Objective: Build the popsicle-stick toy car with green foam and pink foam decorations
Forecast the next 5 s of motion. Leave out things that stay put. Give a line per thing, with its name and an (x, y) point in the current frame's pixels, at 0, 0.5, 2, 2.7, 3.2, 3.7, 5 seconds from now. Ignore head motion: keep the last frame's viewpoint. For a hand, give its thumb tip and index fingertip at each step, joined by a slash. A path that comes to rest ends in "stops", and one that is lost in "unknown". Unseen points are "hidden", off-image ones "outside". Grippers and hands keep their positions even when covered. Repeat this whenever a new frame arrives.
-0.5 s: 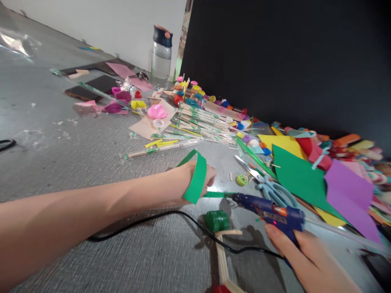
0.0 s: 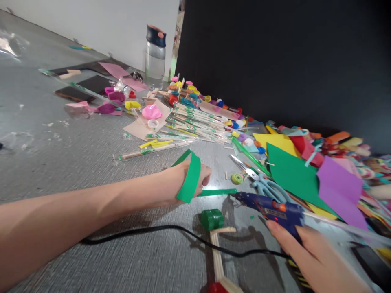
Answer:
blue hot glue gun: (278, 212) (282, 211) (285, 208) (259, 210) (259, 208) (267, 205) hidden
short narrow green foam strip: (215, 192) (215, 193) (216, 193) (218, 188) (218, 188) (218, 188) (220, 143)
long wide green foam strip: (193, 173) (192, 173) (190, 174) (193, 174) (193, 174) (192, 175) (163, 135)
left hand: (196, 191)/(200, 189) (196, 190)/(200, 191) (197, 190)/(200, 192) (203, 189)/(205, 189) (203, 190)/(206, 189) (203, 190)/(206, 189) (204, 153)/(205, 146)
right hand: (269, 224)/(265, 226) (270, 220)/(276, 237) (276, 218)/(288, 245) (251, 218)/(268, 247) (252, 217)/(268, 245) (256, 213)/(270, 241) unknown

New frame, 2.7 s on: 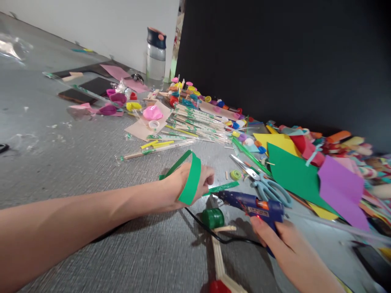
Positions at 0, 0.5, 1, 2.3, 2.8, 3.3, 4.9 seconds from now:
blue hot glue gun: (260, 209) (260, 208) (267, 204) (342, 152) (153, 126) (125, 147) (125, 147)
short narrow green foam strip: (219, 188) (219, 187) (218, 188) (220, 143) (16, 38) (73, 89) (335, 278)
long wide green foam strip: (194, 174) (194, 174) (193, 175) (169, 138) (3, 107) (69, 134) (60, 156)
left hand: (204, 189)/(207, 188) (204, 189)/(207, 189) (204, 189)/(207, 189) (205, 153)/(206, 146) (19, 64)/(5, 53) (65, 133)/(49, 112) (226, 171)/(223, 172)

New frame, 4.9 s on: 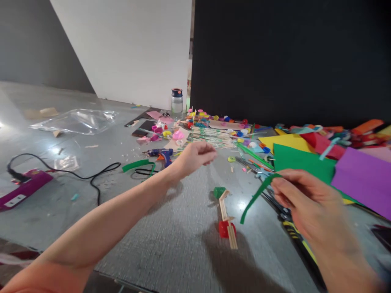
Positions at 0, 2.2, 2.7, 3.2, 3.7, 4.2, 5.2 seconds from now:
short narrow green foam strip: (260, 190) hidden (244, 195) (237, 189) (237, 191) (235, 191) (231, 195)
left hand: (216, 157)/(215, 158) (221, 208)/(219, 220) (221, 212)/(218, 221) (220, 210)/(219, 219) (220, 212)/(218, 219) (222, 208)/(220, 217) (225, 217)/(226, 225)

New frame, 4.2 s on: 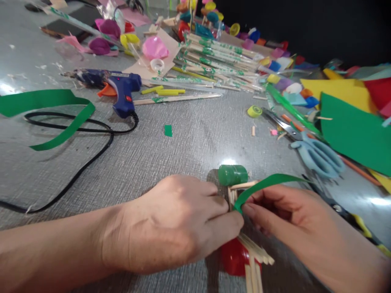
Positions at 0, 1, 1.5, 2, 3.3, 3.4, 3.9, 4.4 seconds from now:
short narrow green foam strip: (266, 181) (253, 188) (244, 195) (244, 197) (242, 195) stops
wooden stick toy car with bottle-cap wheels: (239, 230) (238, 225) (249, 230) (251, 231) (244, 235) (242, 236) (242, 237) (239, 239)
left hand: (234, 225)/(222, 231) (243, 259)/(240, 271) (242, 260)/(244, 257) (246, 253)/(244, 248) (234, 238)/(237, 239) (232, 240)/(234, 240) (226, 233)/(241, 240) (230, 238)/(228, 240)
right hand: (241, 207)/(237, 211) (239, 206)/(247, 224) (243, 203)/(252, 221) (246, 202)/(252, 221) (238, 207)/(242, 223) (239, 209)/(241, 225) (238, 210)/(238, 227) (234, 205)/(239, 216)

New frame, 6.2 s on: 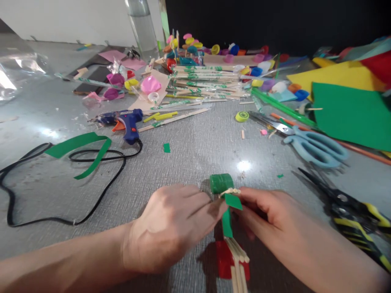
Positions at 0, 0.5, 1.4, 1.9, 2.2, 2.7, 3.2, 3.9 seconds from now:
left hand: (219, 218)/(218, 215) (219, 219)/(219, 215) (223, 213)/(211, 223) (223, 228)/(216, 224) (240, 261)/(221, 230) (244, 284)/(220, 226) (242, 283)/(218, 228) (239, 262)/(219, 231)
right hand: (232, 203)/(222, 213) (227, 202)/(216, 208) (226, 214)/(221, 218) (231, 212)/(221, 212) (231, 212)/(230, 222) (232, 216)/(235, 226) (233, 217)/(237, 229) (232, 196)/(237, 199)

